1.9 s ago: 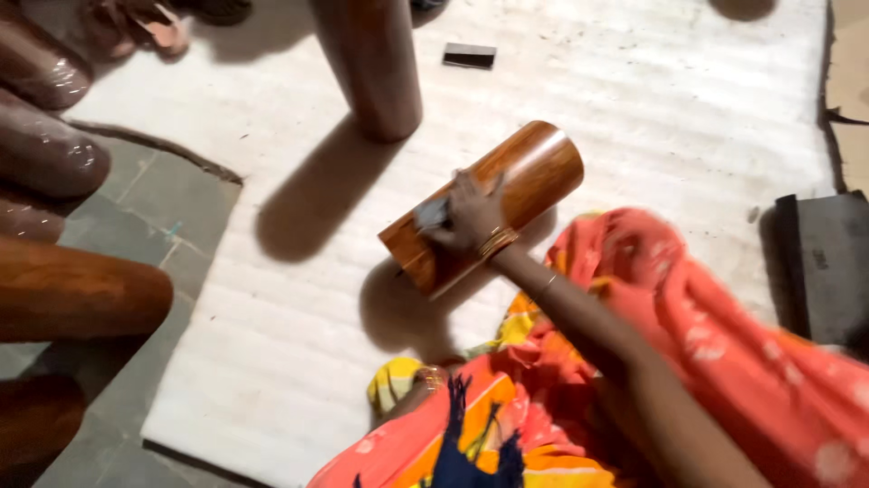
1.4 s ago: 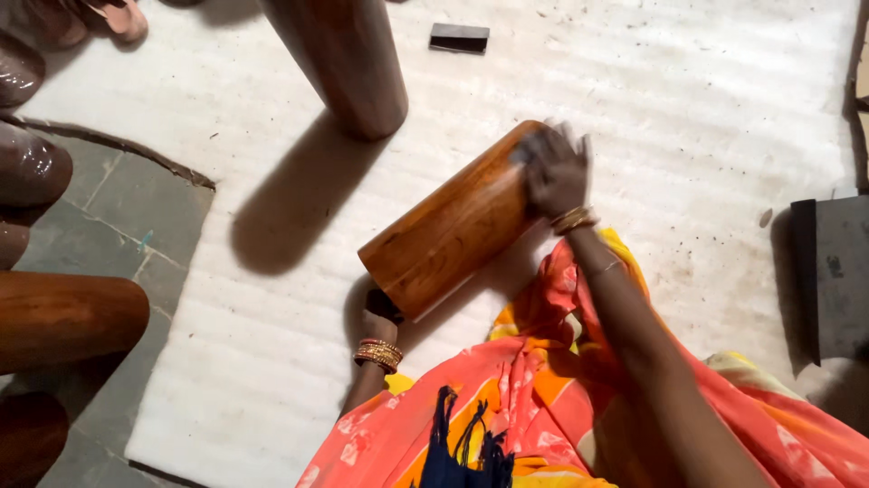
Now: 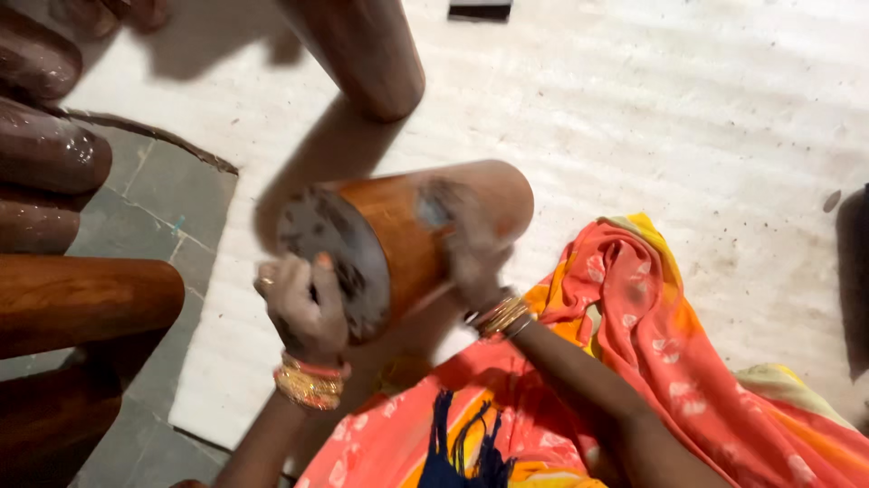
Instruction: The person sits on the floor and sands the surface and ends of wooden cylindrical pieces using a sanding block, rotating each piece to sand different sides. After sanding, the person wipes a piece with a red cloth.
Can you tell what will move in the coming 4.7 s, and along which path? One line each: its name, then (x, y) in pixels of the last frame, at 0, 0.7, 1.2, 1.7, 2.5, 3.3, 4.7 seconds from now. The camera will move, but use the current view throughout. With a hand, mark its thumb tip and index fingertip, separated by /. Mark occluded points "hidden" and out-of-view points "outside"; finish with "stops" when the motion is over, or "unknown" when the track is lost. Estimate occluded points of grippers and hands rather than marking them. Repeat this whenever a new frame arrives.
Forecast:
polished wooden cylinder: (407, 241) (377, 217) (420, 220) (391, 231) (401, 241) (394, 258) (400, 186)
folded grey sandpaper: (436, 210) (486, 148) (444, 192) (490, 166) (495, 182) (503, 190) hidden
left hand: (323, 255)/(317, 277) (259, 224)/(256, 228) (359, 209)/(308, 159) (293, 216)/(263, 171) (264, 205)/(261, 191) (246, 232)/(264, 218) (312, 179)/(300, 165)
right hand: (432, 238)/(427, 203) (494, 148)/(487, 136) (456, 218)/(454, 175) (492, 160)/(481, 153) (503, 182)/(489, 178) (506, 187)/(495, 176) (357, 93)/(347, 103)

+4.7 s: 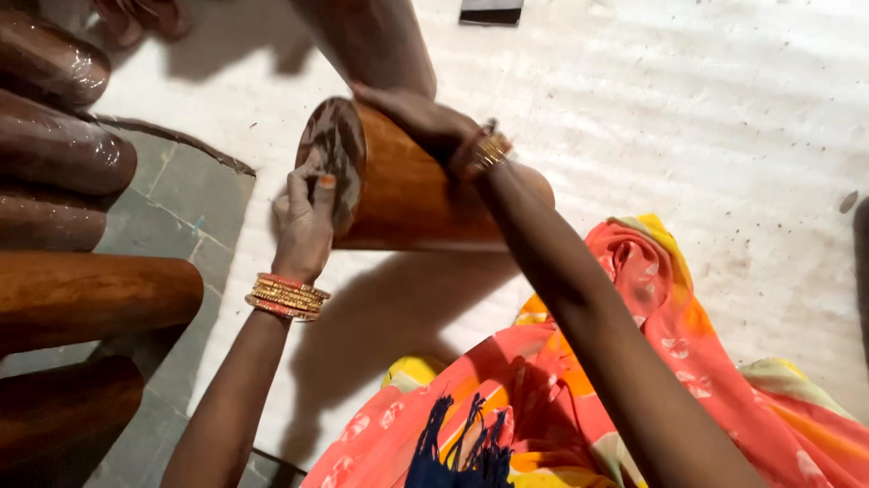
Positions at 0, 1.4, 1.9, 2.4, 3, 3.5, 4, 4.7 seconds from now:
polished wooden cylinder: (414, 186) (378, 257) (411, 266) (398, 301) (401, 309) (399, 284) (373, 279) (389, 290)
folded grey sandpaper: hidden hidden hidden hidden (394, 296) (333, 281) (497, 218) (442, 260)
left hand: (329, 178)/(318, 165) (245, 237)/(249, 216) (347, 249)/(299, 178) (277, 282)/(257, 247) (266, 288)/(266, 264) (266, 292)/(261, 272) (253, 304)/(254, 271) (257, 318)/(247, 291)
right hand: (373, 95)/(363, 105) (334, 213)/(322, 190) (414, 193)/(387, 191) (484, 222)/(471, 218) (389, 306)/(389, 265) (339, 300)/(334, 247) (503, 221)/(498, 196) (439, 260)/(438, 229)

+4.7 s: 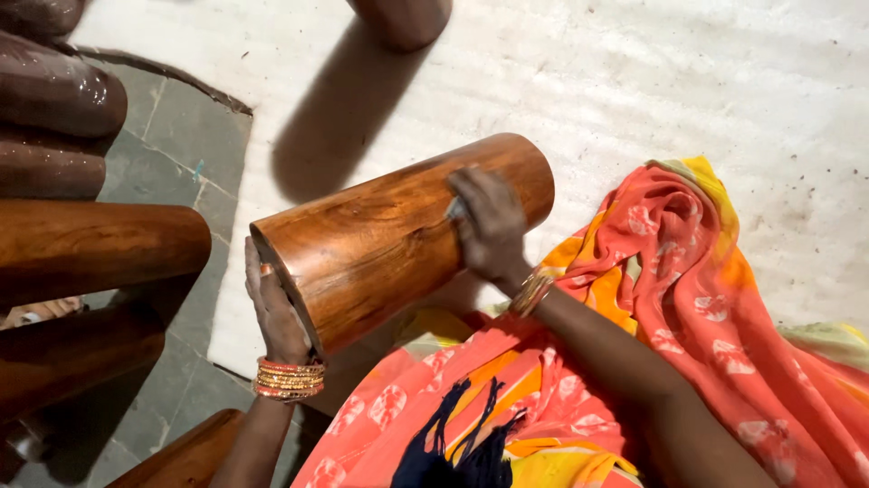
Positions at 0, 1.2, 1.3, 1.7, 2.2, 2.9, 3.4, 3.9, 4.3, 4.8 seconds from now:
polished wooden cylinder: (401, 240) (468, 229) (465, 227) (420, 223) (407, 203) (409, 238) (382, 230) (394, 211) (378, 197) (381, 210)
folded grey sandpaper: (458, 209) (575, 164) (582, 161) hidden hidden hidden hidden hidden hidden (357, 231)
left hand: (263, 269)/(252, 240) (399, 220)/(338, 142) (406, 223)/(331, 160) (352, 252)/(284, 168) (268, 221)/(249, 167) (276, 235)/(262, 180) (236, 237)/(235, 197) (249, 204)/(235, 172) (242, 191)/(228, 165) (236, 240)/(241, 213)
right hand: (455, 209)/(454, 173) (563, 152)/(547, 161) (564, 156)/(552, 169) (526, 135)/(533, 120) (273, 213)/(257, 162) (394, 155)/(376, 160) (470, 159)/(469, 130) (384, 211)/(382, 159) (505, 117)/(531, 99) (349, 233)/(344, 190)

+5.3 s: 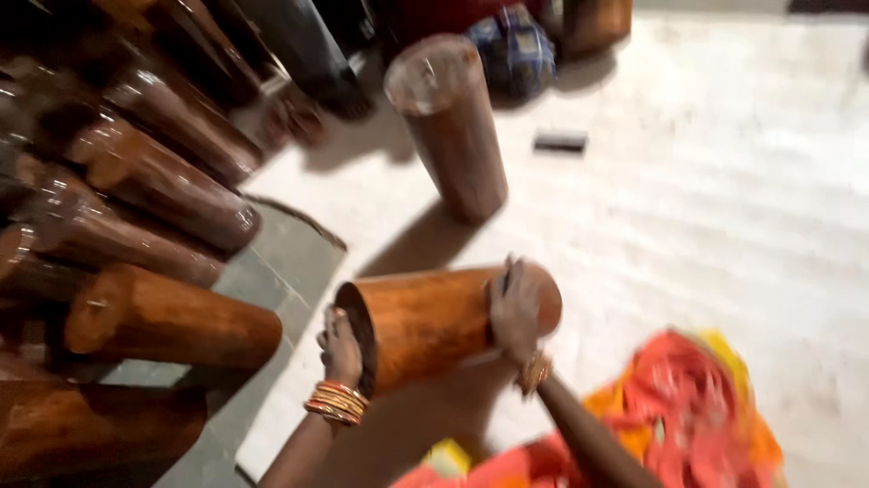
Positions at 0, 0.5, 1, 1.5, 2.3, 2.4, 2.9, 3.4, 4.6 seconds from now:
polished wooden cylinder: (441, 323) (464, 301) (523, 308) (490, 303) (481, 325) (484, 329) (482, 314) (485, 328) (465, 375)
folded grey sandpaper: hidden hidden hidden hidden hidden hidden (573, 284) hidden (380, 339)
left hand: (339, 314)/(330, 306) (397, 274)/(370, 254) (515, 274)/(470, 210) (409, 267)/(404, 245) (393, 294)/(377, 267) (380, 297)/(366, 284) (384, 284)/(368, 257) (433, 283)/(406, 238) (344, 337)/(345, 315)
right hand: (489, 285)/(496, 265) (539, 260)/(528, 253) (520, 221)/(499, 226) (549, 272)/(541, 276) (470, 264)/(465, 274) (521, 280)/(523, 294) (556, 278)/(546, 270) (478, 254)/(459, 249) (381, 359)/(388, 313)

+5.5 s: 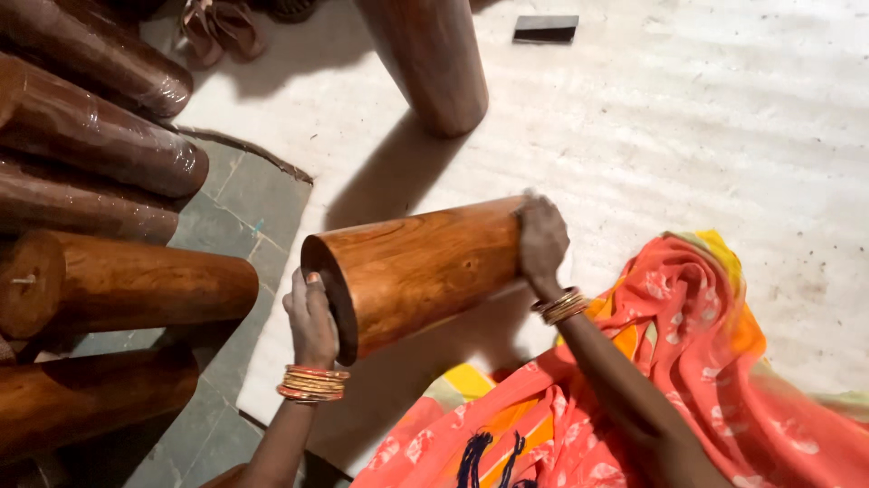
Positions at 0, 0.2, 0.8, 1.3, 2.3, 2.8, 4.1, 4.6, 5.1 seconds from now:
polished wooden cylinder: (424, 275) (434, 268) (444, 270) (481, 213) (547, 190) (547, 194) (553, 197) (544, 192) (539, 191)
folded grey sandpaper: hidden hidden hidden hidden (599, 220) (671, 181) (655, 157) (685, 155) (639, 186)
left hand: (314, 282)/(311, 268) (326, 267)/(305, 250) (343, 240)/(323, 216) (474, 184)/(391, 154) (486, 106)/(513, 98) (487, 121)/(511, 115) (528, 229)/(522, 163) (547, 255)/(539, 242) (545, 252)/(544, 238)
right hand: (530, 203)/(527, 185) (437, 228)/(428, 198) (516, 203)/(506, 203) (548, 186)/(536, 144) (593, 274)/(576, 197) (682, 207)/(601, 166) (682, 194)/(597, 159) (661, 201)/(592, 167) (637, 208)/(573, 175)

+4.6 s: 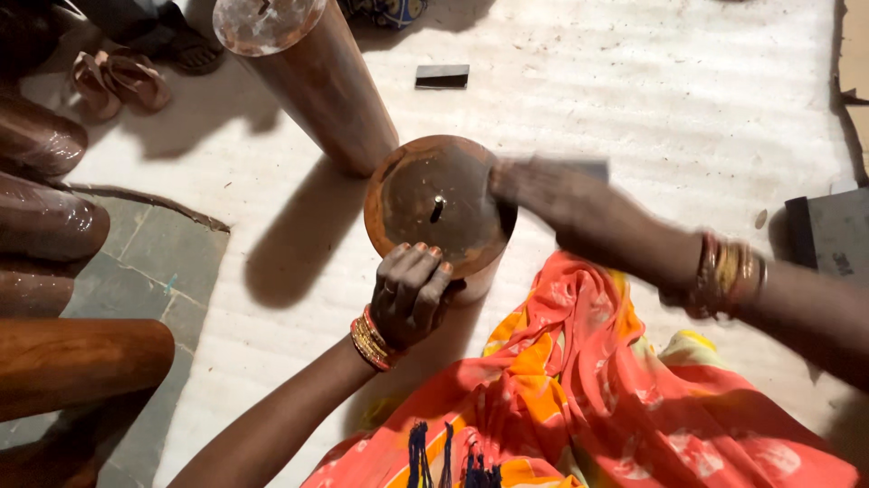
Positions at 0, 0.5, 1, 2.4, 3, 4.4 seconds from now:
polished wooden cylinder: (443, 221) (438, 221) (441, 219) (473, 216) (459, 219) (450, 221)
folded grey sandpaper: (550, 180) (518, 209) (506, 213) (371, 187) (455, 243) (534, 204)
left hand: (455, 278)/(445, 267) (454, 275)/(449, 263) (453, 276)/(452, 267) (466, 291)/(407, 194) (414, 286)/(392, 203) (415, 124)/(415, 152)
right hand: (540, 220)/(478, 196) (521, 228)/(462, 204) (528, 220)/(457, 215) (403, 239)/(388, 189) (512, 277)/(459, 235) (545, 230)/(470, 208)

